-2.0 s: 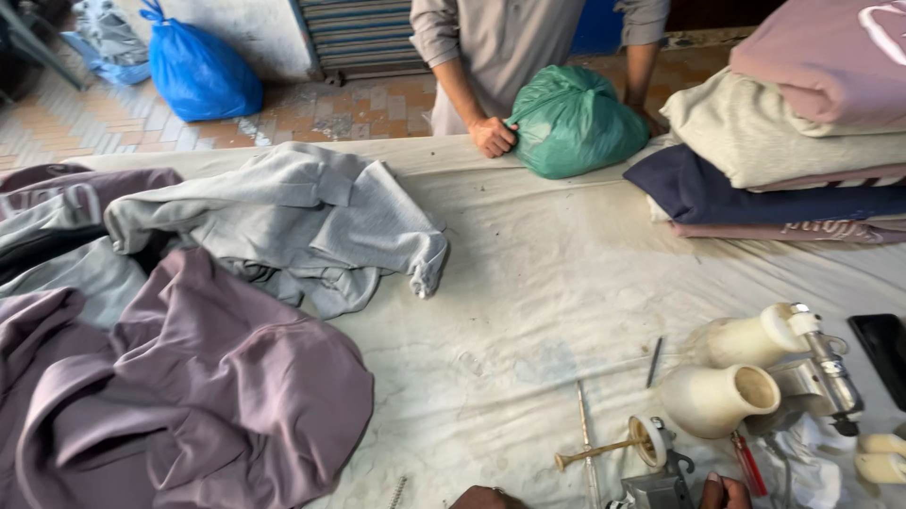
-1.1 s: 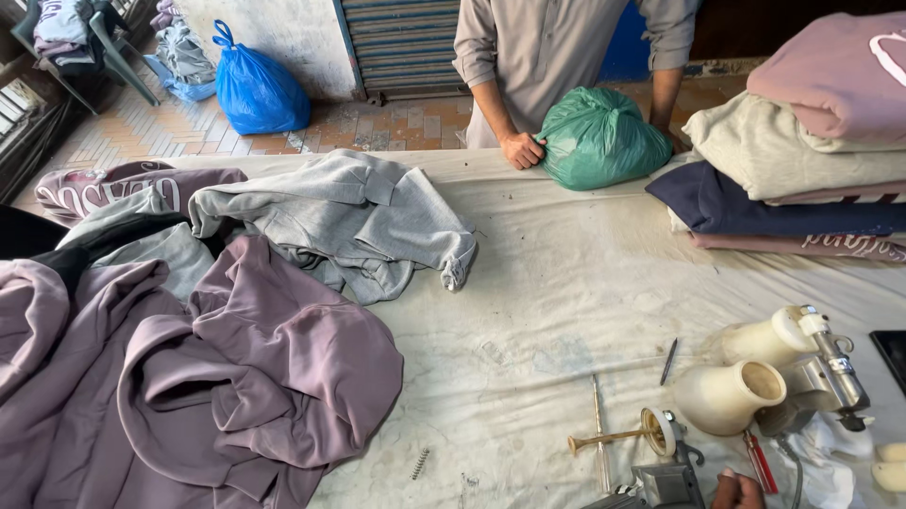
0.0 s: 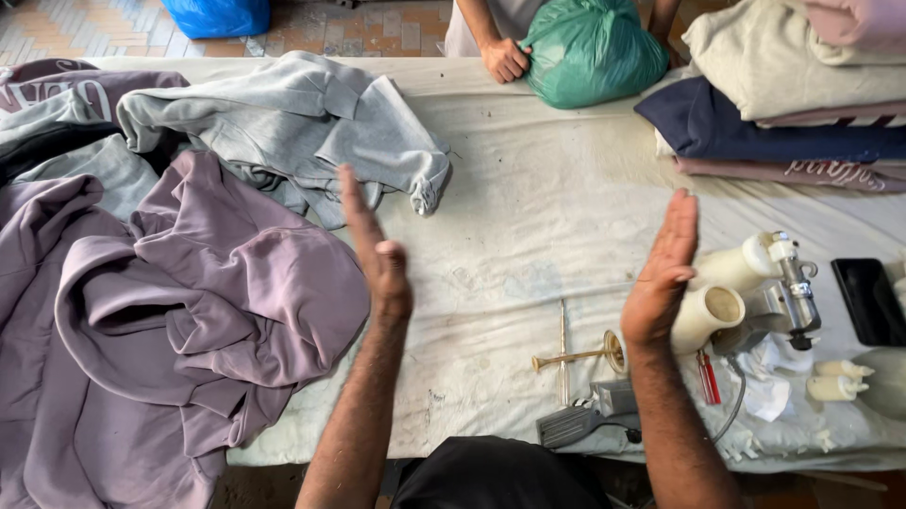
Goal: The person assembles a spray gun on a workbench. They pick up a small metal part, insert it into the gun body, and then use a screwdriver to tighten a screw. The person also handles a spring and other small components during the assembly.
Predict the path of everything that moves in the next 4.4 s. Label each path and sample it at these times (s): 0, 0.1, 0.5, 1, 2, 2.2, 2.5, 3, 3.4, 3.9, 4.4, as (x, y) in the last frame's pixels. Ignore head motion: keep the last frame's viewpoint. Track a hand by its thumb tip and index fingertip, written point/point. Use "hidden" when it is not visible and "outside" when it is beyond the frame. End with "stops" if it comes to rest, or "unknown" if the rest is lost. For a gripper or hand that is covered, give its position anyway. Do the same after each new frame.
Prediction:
small metal coil spring: (390, 383) (390, 383) (390, 383) (390, 383) (397, 389) (406, 390) (417, 391) (387, 359) (366, 338) stops
left hand: (388, 249)/(338, 174) (357, 268)/(303, 202) (450, 386)/(446, 363) (477, 414)/(476, 397) (398, 377)/(412, 371) (404, 379)/(414, 358) (413, 377)/(418, 352) (384, 345)/(365, 313) (420, 381)/(400, 362) (441, 395)/(433, 381) (542, 400)/(557, 385)
right hand: (687, 274)/(689, 196) (711, 283)/(716, 210) (575, 383)/(572, 373) (550, 404)/(550, 399) (546, 406)/(545, 404) (544, 406)/(544, 404) (542, 404)/(541, 400) (590, 410)/(593, 403) (642, 392)/(644, 383) (639, 397)/(639, 390) (651, 394)/(652, 386)

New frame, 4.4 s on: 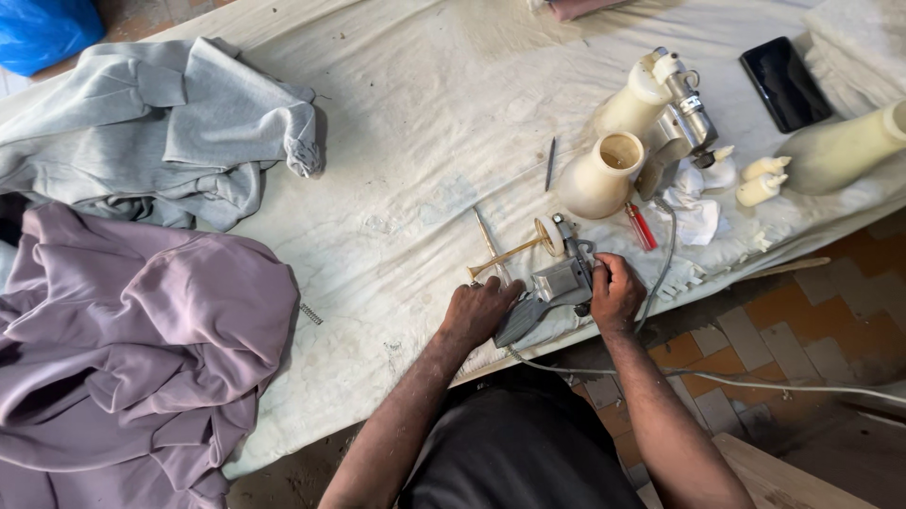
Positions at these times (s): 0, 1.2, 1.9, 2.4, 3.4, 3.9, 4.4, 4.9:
long clear-handled screwdriver: (491, 247) (656, 272) (616, 256) (611, 259) (622, 257) (628, 250) (620, 248) (656, 241)
left hand: (504, 303)/(514, 284) (571, 337)/(572, 297) (547, 319)/(522, 289) (547, 320)/(521, 291) (548, 318)/(523, 290) (552, 319)/(525, 291) (553, 320)/(525, 289) (563, 289)/(547, 268)
right hand: (600, 257)/(599, 249) (613, 264)/(606, 257) (582, 256)/(581, 248) (578, 254)/(577, 246) (582, 261)/(582, 254) (585, 255)/(586, 252) (579, 254)/(582, 251) (604, 258)/(608, 248)

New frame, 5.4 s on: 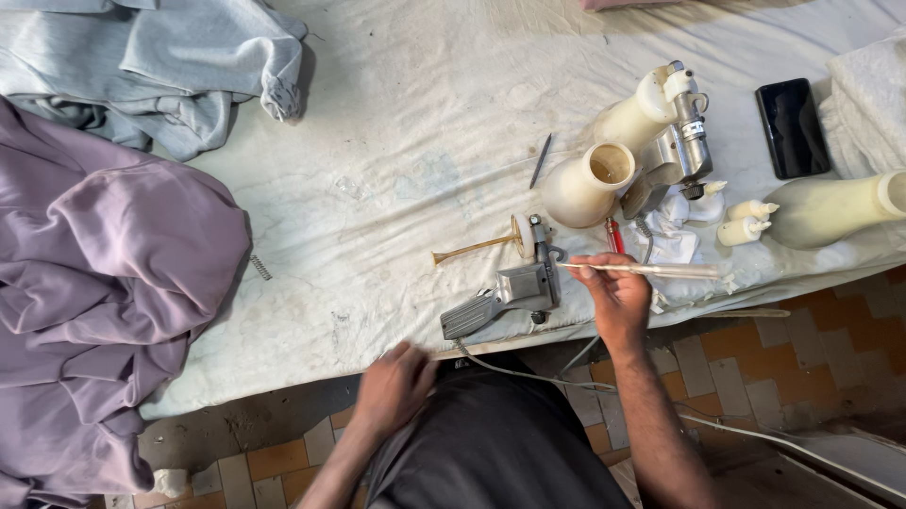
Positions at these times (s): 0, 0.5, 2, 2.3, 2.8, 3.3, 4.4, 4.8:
grey spray gun body with brass suction tube: (524, 287) (524, 287) (523, 286) (523, 285) (526, 280) (510, 257) (512, 266) (512, 266)
long clear-handled screwdriver: (637, 269) (591, 255) (588, 273) (578, 259) stops
left hand: (428, 371)/(421, 369) (438, 346)/(449, 325) (470, 319)/(469, 312) (502, 322)/(484, 288) (441, 273)/(435, 262) (333, 307)/(330, 300) (324, 305)/(321, 300) (324, 304)/(321, 300)
right hand: (584, 268)/(590, 260) (549, 250)/(551, 245) (598, 304)/(604, 290) (583, 271)/(589, 257) (495, 286)/(557, 249) (489, 266)/(526, 217) (566, 257)/(567, 247) (560, 261)/(567, 251)

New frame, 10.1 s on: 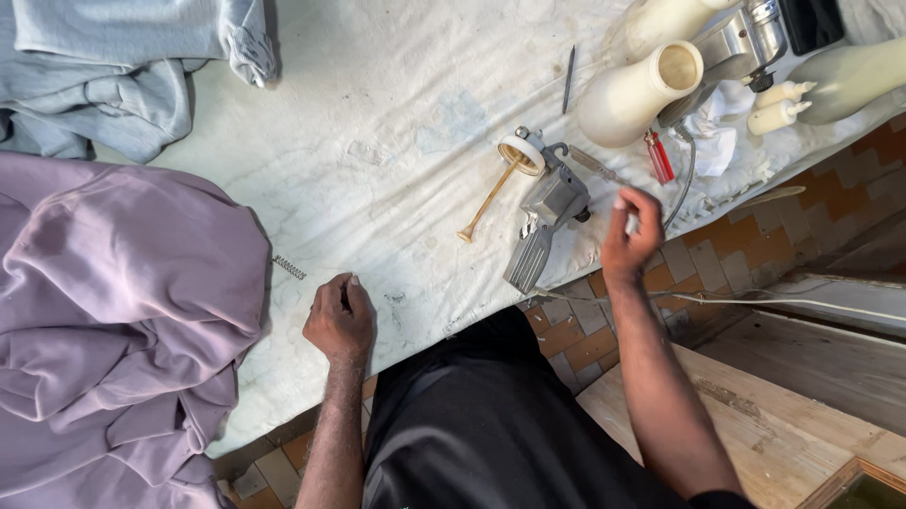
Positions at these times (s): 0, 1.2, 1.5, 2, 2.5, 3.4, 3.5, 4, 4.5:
small white trigger part: hidden (605, 229) (517, 238) (519, 229) (522, 230) (526, 232) (525, 231) (521, 226) (519, 226)
left hand: (350, 279)/(349, 278) (413, 272)/(412, 264) (507, 250)/(494, 242) (505, 219)/(498, 225) (499, 224)/(491, 227) (509, 228)/(503, 237) (509, 225)/(500, 230) (502, 229)/(488, 219) (504, 226)/(494, 224)
right hand: (622, 198)/(626, 189) (613, 231)/(608, 225) (543, 244)/(535, 238) (534, 243)/(526, 237) (540, 225)/(545, 218) (531, 241)/(526, 212) (531, 241)/(527, 211) (532, 237)/(523, 228) (526, 251)/(525, 233)

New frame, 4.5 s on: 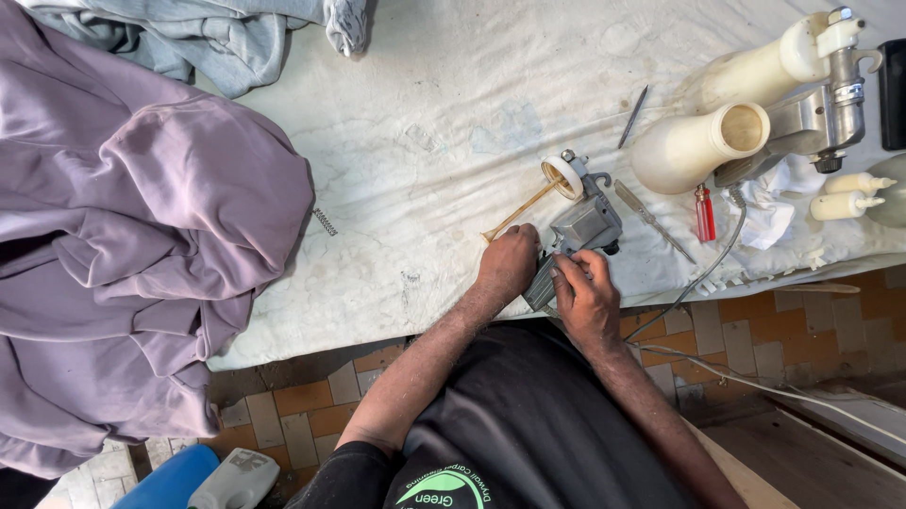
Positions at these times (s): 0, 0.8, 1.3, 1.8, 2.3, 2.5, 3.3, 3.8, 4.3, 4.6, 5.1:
left hand: (538, 244)/(529, 240) (533, 264)/(535, 241) (542, 249)/(541, 247) (553, 255)/(528, 239) (551, 258)/(520, 241) (551, 262)/(517, 243) (459, 290)/(453, 280) (447, 271)/(445, 267) stops
right hand: (552, 272)/(556, 256) (551, 275)/(555, 256) (558, 269)/(561, 255) (560, 269)/(579, 262) (563, 274)/(555, 261) (562, 274)/(557, 259) (542, 274)/(555, 248) (578, 248)/(554, 218) (585, 248)/(555, 226) (577, 251)/(545, 231) (604, 268)/(626, 233)

